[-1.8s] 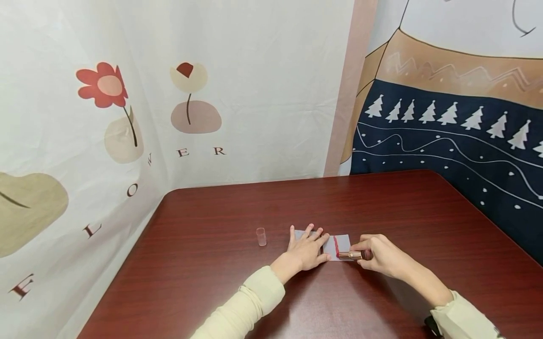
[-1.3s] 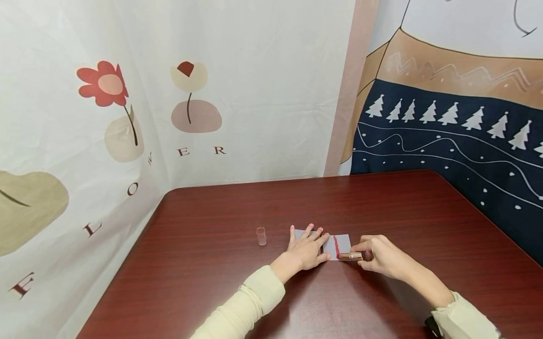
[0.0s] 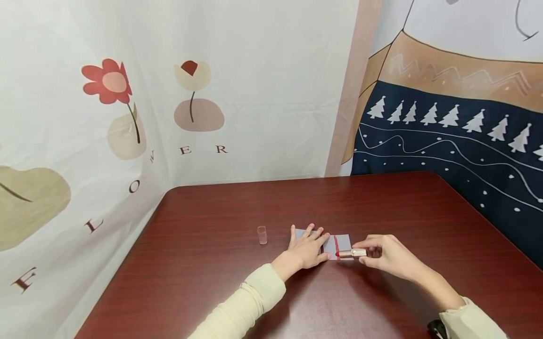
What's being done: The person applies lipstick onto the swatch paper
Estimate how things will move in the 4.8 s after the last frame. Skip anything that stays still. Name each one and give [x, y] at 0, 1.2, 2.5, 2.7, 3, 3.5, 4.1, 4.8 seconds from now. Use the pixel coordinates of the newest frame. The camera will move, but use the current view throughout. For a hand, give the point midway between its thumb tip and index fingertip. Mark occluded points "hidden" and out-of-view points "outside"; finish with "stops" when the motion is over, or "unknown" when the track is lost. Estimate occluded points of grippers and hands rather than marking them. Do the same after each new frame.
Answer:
red lipstick in gold tube: [355, 252] [332, 232] [324, 238] [324, 237] [322, 238] [327, 231] [320, 234] [309, 244]
clear pink lipstick cap: [262, 234] [262, 234] [262, 234] [262, 234] [262, 234] [262, 234] [275, 230] [298, 244]
left hand: [322, 246] [325, 229] [318, 232] [316, 232] [313, 236] [250, 228] [272, 238] [297, 248]
right hand: [349, 256] [327, 236] [325, 247] [323, 247] [321, 244] [327, 239] [320, 239] [312, 250]

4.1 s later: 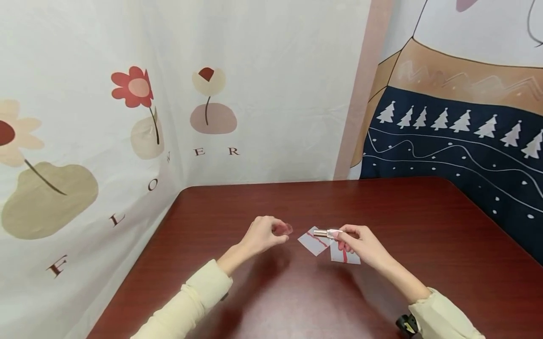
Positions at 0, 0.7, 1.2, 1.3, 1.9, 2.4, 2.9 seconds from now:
red lipstick in gold tube: [327, 234] [317, 243] [330, 217] [331, 206] [322, 219] stops
clear pink lipstick cap: [283, 229] [306, 242] [320, 214] [322, 201] [321, 209] stops
left hand: [281, 237] [305, 245] [317, 220] [318, 208] [315, 215] [319, 214] unknown
right hand: [327, 239] [320, 248] [333, 226] [341, 222] [368, 252] [364, 254] unknown

